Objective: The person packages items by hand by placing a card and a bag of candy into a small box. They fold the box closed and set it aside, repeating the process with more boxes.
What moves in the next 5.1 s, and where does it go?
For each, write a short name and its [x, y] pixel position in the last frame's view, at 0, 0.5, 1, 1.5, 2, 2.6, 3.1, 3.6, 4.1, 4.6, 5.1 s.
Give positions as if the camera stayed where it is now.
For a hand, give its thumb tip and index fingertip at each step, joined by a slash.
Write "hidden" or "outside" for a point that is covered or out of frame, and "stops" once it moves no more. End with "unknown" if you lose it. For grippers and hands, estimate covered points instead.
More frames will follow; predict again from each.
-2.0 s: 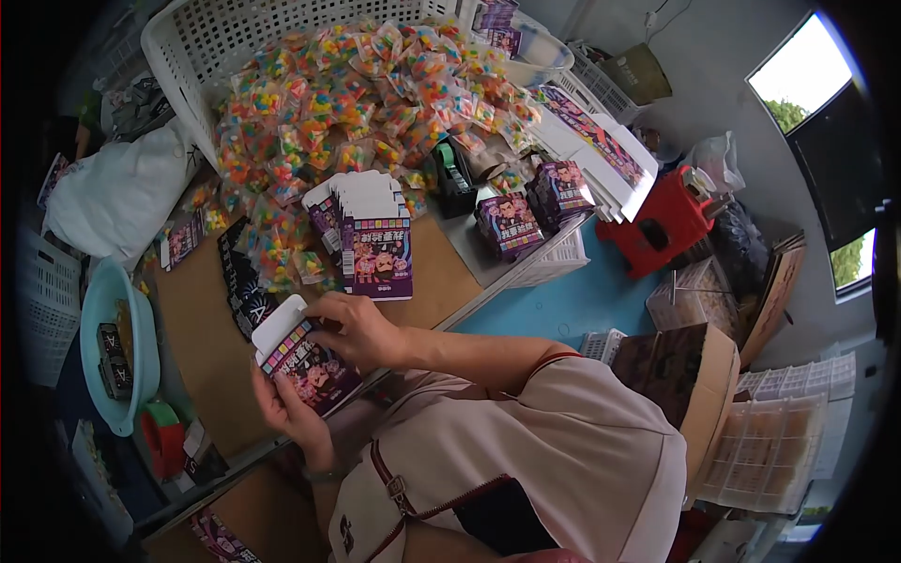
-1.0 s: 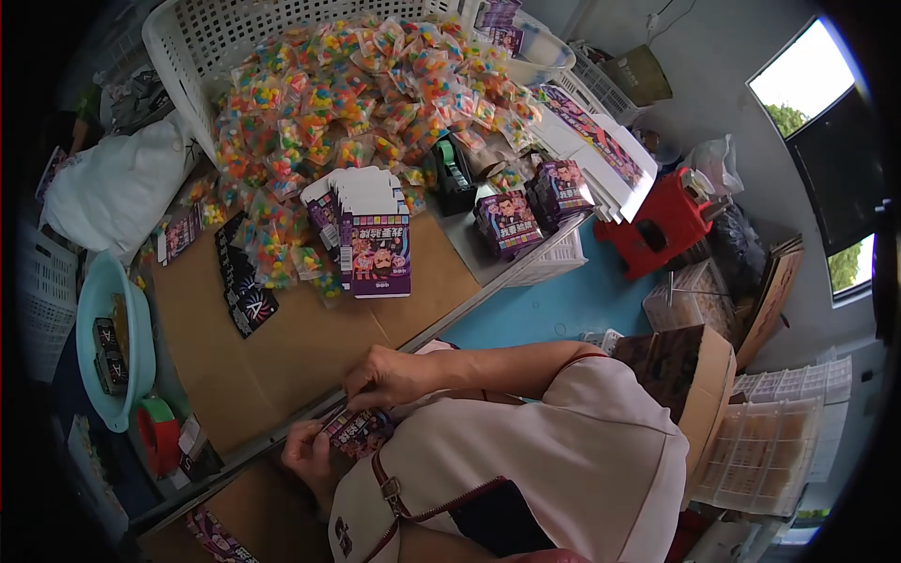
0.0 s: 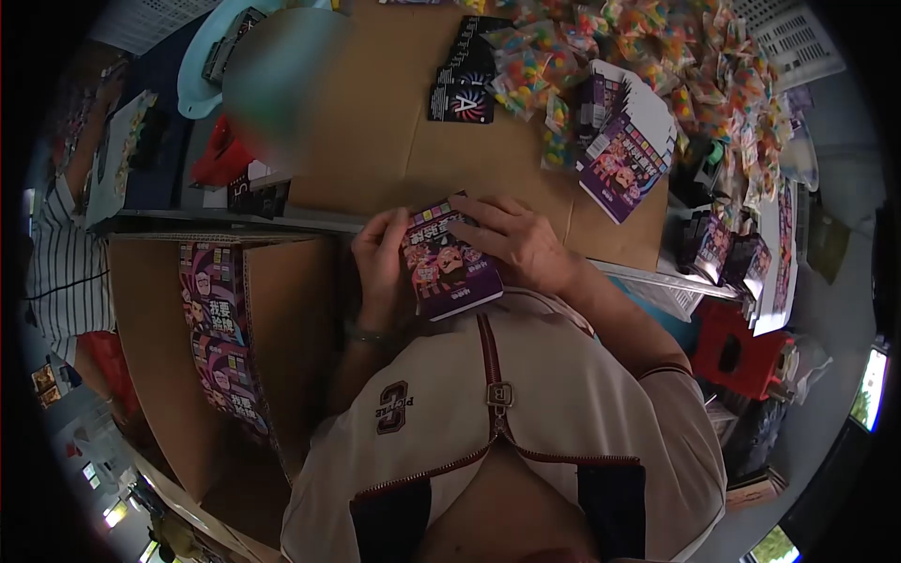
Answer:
purple printed small box: [449, 260] [408, 210] [398, 200] [399, 199] [400, 199] [403, 198] [403, 198] [407, 197] [413, 191] [405, 197] [419, 199]
bag of colorful candy: hidden hidden [512, 88] [454, 105] [450, 133] [450, 133] [450, 133] hidden hidden hidden hidden
black printed card: [462, 103] [462, 103] [462, 103] [441, 103] [436, 119] [436, 119] [436, 119] [444, 181] [389, 168] [409, 178] [419, 188]
left hand: [406, 217]/[412, 210] [453, 212]/[365, 180] [446, 206]/[376, 174] [446, 205]/[381, 174] [446, 207]/[375, 172] [447, 209]/[379, 172] [449, 209]/[379, 171] [451, 201]/[371, 171] [453, 198]/[374, 162] [455, 199]/[374, 167] [399, 198]/[388, 187]
right hand: [478, 251]/[454, 222] [457, 225]/[439, 202] [527, 76]/[523, 53] [463, 124]/[476, 86] [462, 110]/[472, 80] [476, 82]/[482, 67] [462, 92]/[458, 77] [481, 207]/[468, 180] [438, 149]/[410, 143] [426, 158]/[413, 137] [464, 195]/[468, 172]

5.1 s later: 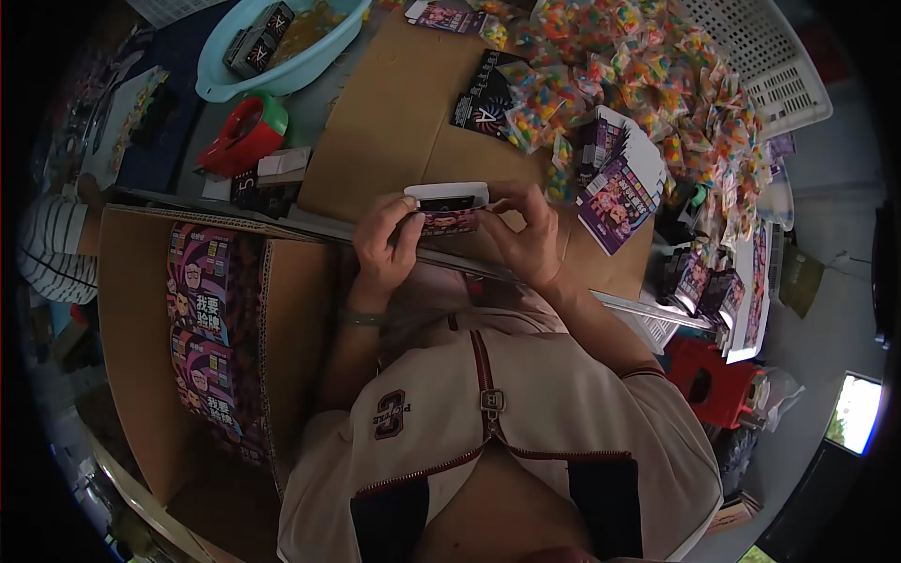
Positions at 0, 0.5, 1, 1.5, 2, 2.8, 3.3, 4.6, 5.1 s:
purple printed small box: [449, 214] [451, 221] [445, 224] [505, 222] [689, 270] [699, 278] stops
purple printed small box: [619, 201] [619, 201] [619, 201] [619, 201] [619, 201] [604, 221] [517, 238] [504, 309] [499, 305]
left hand: [421, 212]/[413, 200] [416, 217]/[409, 208] [436, 229]/[429, 211] [476, 215]/[476, 206] [601, 219]/[597, 201] [595, 224]/[595, 172] [496, 211]/[497, 183] [484, 279]/[488, 270] [478, 286]/[479, 263]
right hand: [479, 217]/[486, 196] [484, 226]/[482, 205] [475, 221]/[471, 207] [483, 259]/[501, 198] [688, 261]/[710, 249] [609, 192]/[615, 182] [545, 220]/[559, 200] [528, 281]/[527, 281] [526, 287]/[520, 264]

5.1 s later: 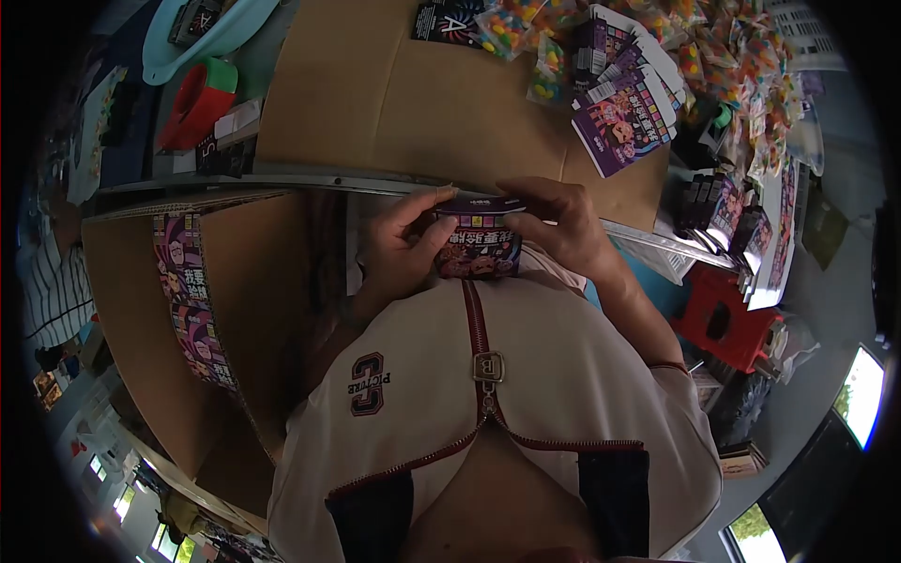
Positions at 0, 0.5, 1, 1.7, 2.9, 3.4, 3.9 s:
purple printed small box: [477, 242] [478, 240] [482, 239] [478, 244] [463, 222] [376, 128] [375, 148]
left hand: [449, 221]/[450, 194] [451, 223]/[450, 191] [456, 221]/[457, 193] [451, 227]/[450, 197] [428, 199]/[436, 180] [431, 152]/[331, 115] [421, 158]/[327, 121]
right hand: [507, 220]/[499, 192] [518, 220]/[504, 204] [522, 200]/[514, 196] [518, 222]/[505, 199] [515, 220]/[504, 186] [413, 162]/[406, 130] [498, 33]/[507, 21]

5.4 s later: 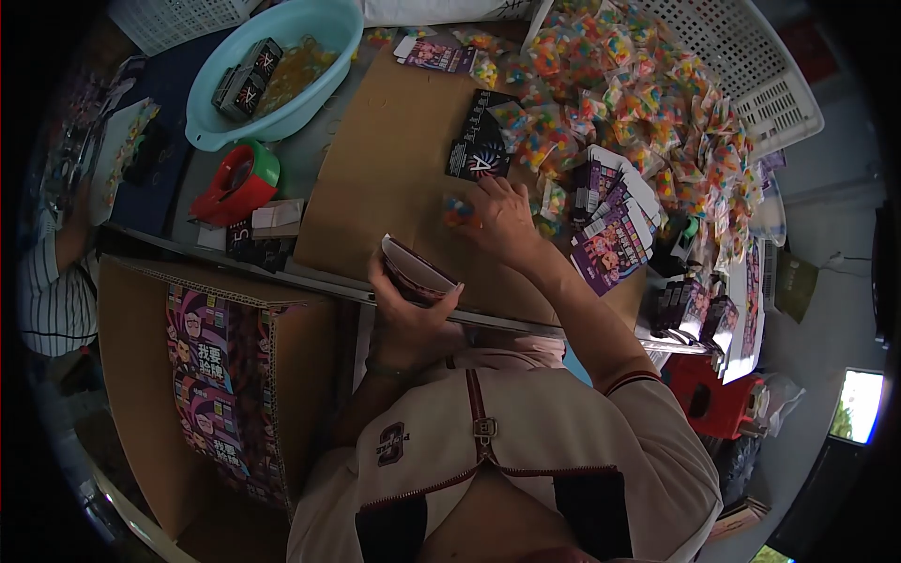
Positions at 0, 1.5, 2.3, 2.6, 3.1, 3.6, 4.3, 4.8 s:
bag of colorful candy: [462, 213] [442, 212] [442, 212] [442, 212] [456, 221] [477, 236] hidden hidden
black printed card: [479, 162] [462, 196] [463, 197] [463, 197] [423, 241] [442, 224] [427, 246] [428, 260]
left hand: [455, 290]/[382, 243] [458, 291]/[382, 246] [457, 293]/[384, 245] [459, 289]/[383, 245] [456, 297]/[377, 251] [464, 272]/[377, 238] [465, 273]/[381, 241] [406, 276]/[394, 262]
right hand: [461, 227]/[470, 200] [484, 199]/[486, 168] [486, 170]/[503, 147] [476, 174]/[477, 155] [444, 268]/[437, 233] [498, 238]/[499, 185] [453, 254]/[436, 231] [467, 264]/[467, 249]

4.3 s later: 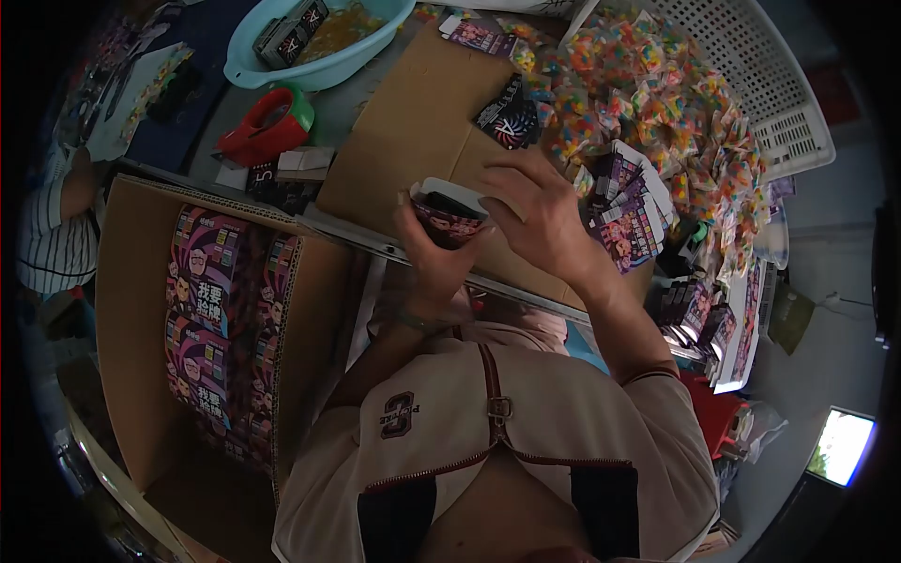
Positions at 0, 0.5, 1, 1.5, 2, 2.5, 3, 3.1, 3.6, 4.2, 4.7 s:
purple printed small box: [450, 217] [463, 226] [465, 237] [465, 237] [590, 246] [685, 306] [702, 315] stops
purple printed small box: [629, 229] [629, 229] [629, 229] [629, 229] [629, 229] [629, 229] [606, 249] [604, 259] [565, 271] [523, 302] [509, 320]
left hand: [489, 234]/[412, 192] [433, 228]/[425, 210] [438, 243]/[437, 221] [438, 235]/[442, 216] [544, 237]/[547, 221] [594, 256]/[593, 239] [590, 256]/[597, 218] [587, 248]/[602, 217] [542, 251]/[542, 227] [499, 267]/[504, 252] [490, 293]/[490, 276]
right hand: [487, 205]/[478, 177] [495, 223]/[497, 207] [489, 246]/[484, 227] [490, 245]/[486, 229] [574, 263]/[610, 220] [691, 290]/[720, 288] [623, 232]/[640, 231] [620, 235]/[632, 236] [563, 246]/[569, 236] [546, 277]/[550, 272] [533, 310]/[538, 293]

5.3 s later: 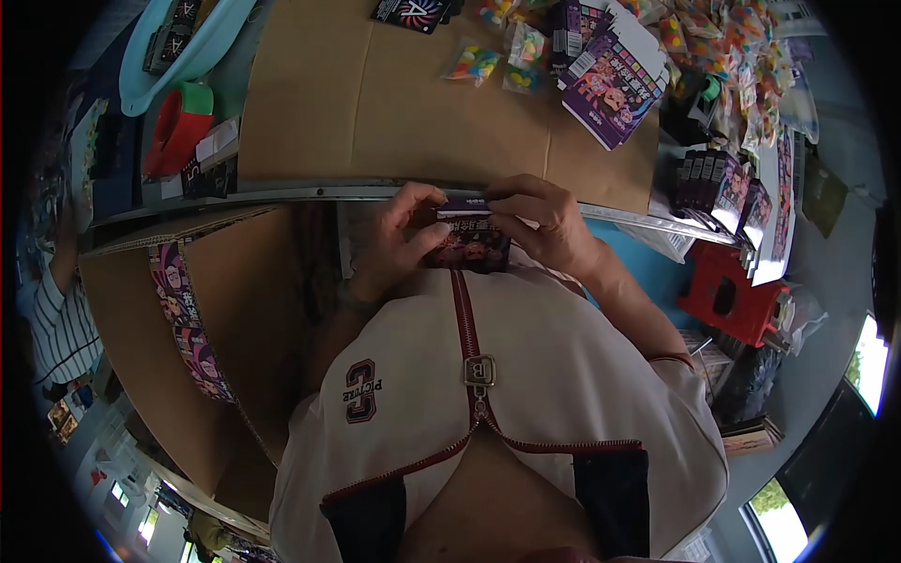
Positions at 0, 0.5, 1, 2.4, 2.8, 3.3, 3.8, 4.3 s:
purple printed small box: [469, 236] [473, 238] [440, 196] [344, 154] [343, 151] [346, 151] [346, 151] [349, 143]
bag of colorful candy: [474, 63] [474, 63] [474, 63] [392, 24] [383, 58] [393, 74] [393, 74] [419, 79]
black printed card: [410, 11] [410, 11] [410, 11] outside [401, 22] [410, 32] [399, 59] [442, 41]
left hand: [445, 221]/[440, 206] [447, 207]/[454, 193] [382, 165]/[384, 156] [395, 154]/[292, 141] [396, 155]/[292, 140] [397, 155]/[293, 140] [396, 154]/[292, 139] [398, 153]/[299, 133]
right hand: [499, 218]/[493, 202] [499, 207]/[494, 203] [500, 197]/[472, 170] [387, 24]/[403, 10] [397, 75]/[398, 43] [434, 32]/[448, 8] [406, 58]/[398, 34] [425, 55]/[410, 25]

